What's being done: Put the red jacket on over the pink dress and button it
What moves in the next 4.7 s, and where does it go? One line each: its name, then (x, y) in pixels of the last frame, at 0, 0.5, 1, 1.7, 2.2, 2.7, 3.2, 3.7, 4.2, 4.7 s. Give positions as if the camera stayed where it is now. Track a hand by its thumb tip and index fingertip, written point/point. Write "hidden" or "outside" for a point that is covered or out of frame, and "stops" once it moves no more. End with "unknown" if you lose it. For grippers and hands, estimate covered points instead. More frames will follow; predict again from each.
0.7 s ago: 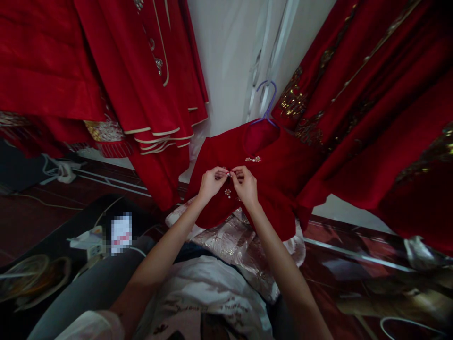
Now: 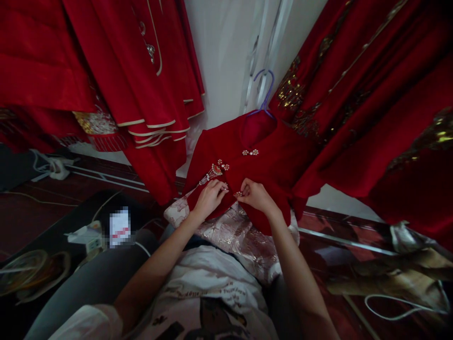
left hand: (226, 192)/(228, 191) (226, 191)/(226, 189) (228, 192)/(227, 187) (224, 191)/(227, 188) (211, 181)/(214, 176) (228, 192)/(228, 189) (230, 191)/(229, 189) (228, 180)/(227, 176) (226, 165)/(227, 166) (253, 154)/(253, 150)
right hand: (237, 196)/(241, 192) (234, 194)/(237, 188) (231, 189)/(235, 186) (232, 190)/(232, 188) (246, 181)/(247, 178) (248, 195)/(246, 191) (253, 193)/(251, 188) (260, 192)/(256, 187) (268, 190)/(265, 185) (268, 191)/(265, 186)

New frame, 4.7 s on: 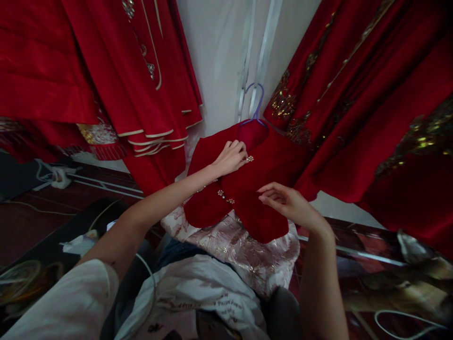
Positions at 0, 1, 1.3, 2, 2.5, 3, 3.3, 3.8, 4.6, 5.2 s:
red jacket with jeweled clasps: (244, 176) (243, 145) (244, 143) (178, 194) stops
pink brocade dress: (236, 243) (236, 243) (236, 243) (242, 215) (239, 222) (242, 225) (248, 227) (245, 228) (242, 228) (238, 219)
left hand: (248, 161)/(248, 158) (210, 140)/(209, 123) (201, 139)/(201, 138) (215, 136)/(212, 144) (198, 158)/(195, 169) (248, 168)/(245, 170) (247, 181)/(242, 182) (237, 176)/(230, 182) (232, 181)/(229, 185) (180, 150)/(186, 154)
right hand: (261, 198)/(259, 193) (257, 157)/(278, 146) (292, 144)/(303, 150) (298, 151)/(298, 152) (297, 178)/(297, 180) (306, 175)/(305, 177) (330, 176)/(334, 181) (334, 177)/(339, 181) (285, 154)/(283, 160) (295, 151)/(294, 161)

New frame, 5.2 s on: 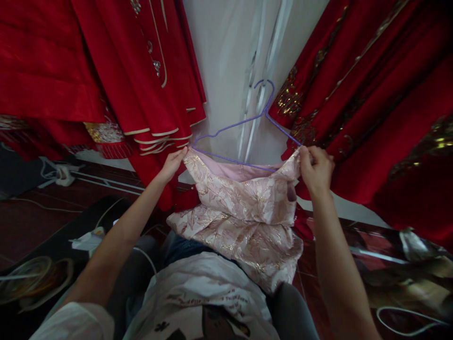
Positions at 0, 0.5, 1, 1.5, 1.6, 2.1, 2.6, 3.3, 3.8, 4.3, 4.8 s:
red jacket with jeweled clasps: (185, 196) (185, 196) (187, 186) (211, 169) (218, 175) (227, 170) (228, 169) (228, 167) (232, 160) (245, 145) (253, 149)
pink brocade dress: (244, 217) (246, 218) (246, 219) (246, 220) (251, 220) (240, 238) stops
left hand: (187, 148)/(192, 153) (203, 132)/(209, 141) (199, 160)/(200, 164) (248, 125)/(243, 130) (255, 130)/(249, 134) (237, 141)/(233, 142) (234, 140)/(231, 144) (235, 142)/(231, 145) stops
right hand: (304, 149)/(303, 159) (303, 149)/(302, 159) (306, 147)/(305, 159) (307, 148)/(306, 158) (306, 148)/(305, 158) (282, 129)/(276, 153) (267, 123)/(262, 135) (277, 113)/(262, 137) (270, 136)/(267, 133) (321, 142)/(317, 135) (333, 162)/(328, 155)

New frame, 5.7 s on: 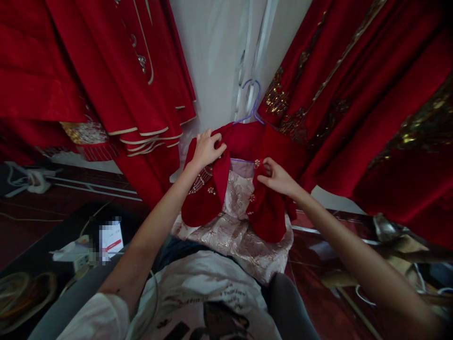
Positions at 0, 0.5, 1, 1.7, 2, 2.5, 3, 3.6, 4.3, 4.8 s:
red jacket with jeweled clasps: (244, 149) (244, 153) (245, 172) (242, 172) stops
left hand: (223, 145)/(220, 145) (231, 168)/(228, 159) (236, 160)/(232, 153) (234, 161)/(236, 156) (234, 160)/(235, 156) (233, 160)/(234, 155) (235, 160)/(239, 155) (235, 159)/(238, 152) (232, 162)/(233, 156) (238, 158)/(237, 158)
right hand: (256, 178)/(259, 168) (253, 159)/(261, 151) (252, 159)/(257, 153) (242, 157)/(243, 151) (245, 155)/(246, 149) (246, 155)/(246, 150) (245, 153)/(244, 149) (244, 152)/(244, 148) (240, 158)/(239, 154) (242, 154)/(241, 150)

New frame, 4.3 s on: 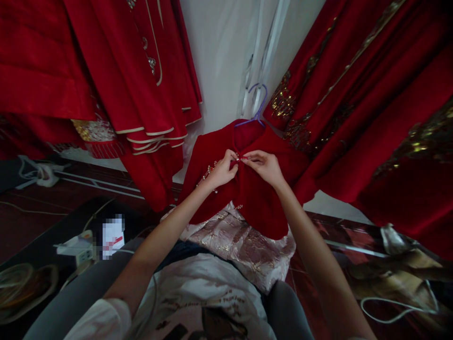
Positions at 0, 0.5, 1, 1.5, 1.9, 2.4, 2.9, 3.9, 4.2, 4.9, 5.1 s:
left hand: (236, 165)/(237, 159) (243, 162)/(242, 161) (243, 162)/(243, 162) (246, 165)/(246, 163) (246, 175)/(246, 176) (239, 172)/(244, 177) (227, 181)/(221, 172) (217, 173)/(216, 169) (217, 172)/(216, 169) (216, 201)/(215, 192) (219, 197)/(215, 193)
right hand: (244, 161)/(244, 157) (247, 158)/(245, 153) (246, 160)/(246, 151) (242, 178)/(251, 158) (256, 178)/(257, 180) (255, 182)/(254, 177) (239, 187)/(245, 180) (221, 171)/(221, 168) (221, 171)/(219, 169) (239, 194)/(239, 191) (230, 198)/(233, 194)

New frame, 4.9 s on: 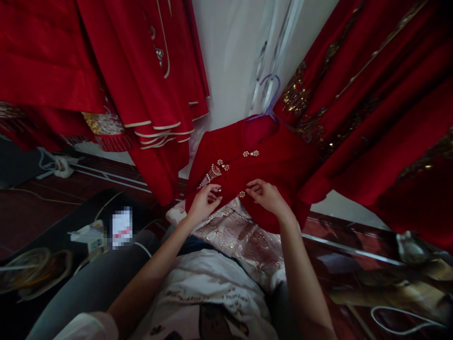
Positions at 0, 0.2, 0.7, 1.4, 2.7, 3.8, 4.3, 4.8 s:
left hand: (221, 197)/(221, 188) (224, 193)/(221, 189) (220, 191)/(217, 188) (221, 190)/(222, 189) (211, 190)/(214, 187) (209, 186)/(209, 183) unknown
right hand: (246, 191)/(245, 188) (236, 195)/(239, 190) (239, 199)/(241, 193) (225, 190)/(227, 187) (248, 180)/(249, 179) (240, 189)/(239, 189) (243, 189)/(242, 188) (252, 186)/(250, 185)

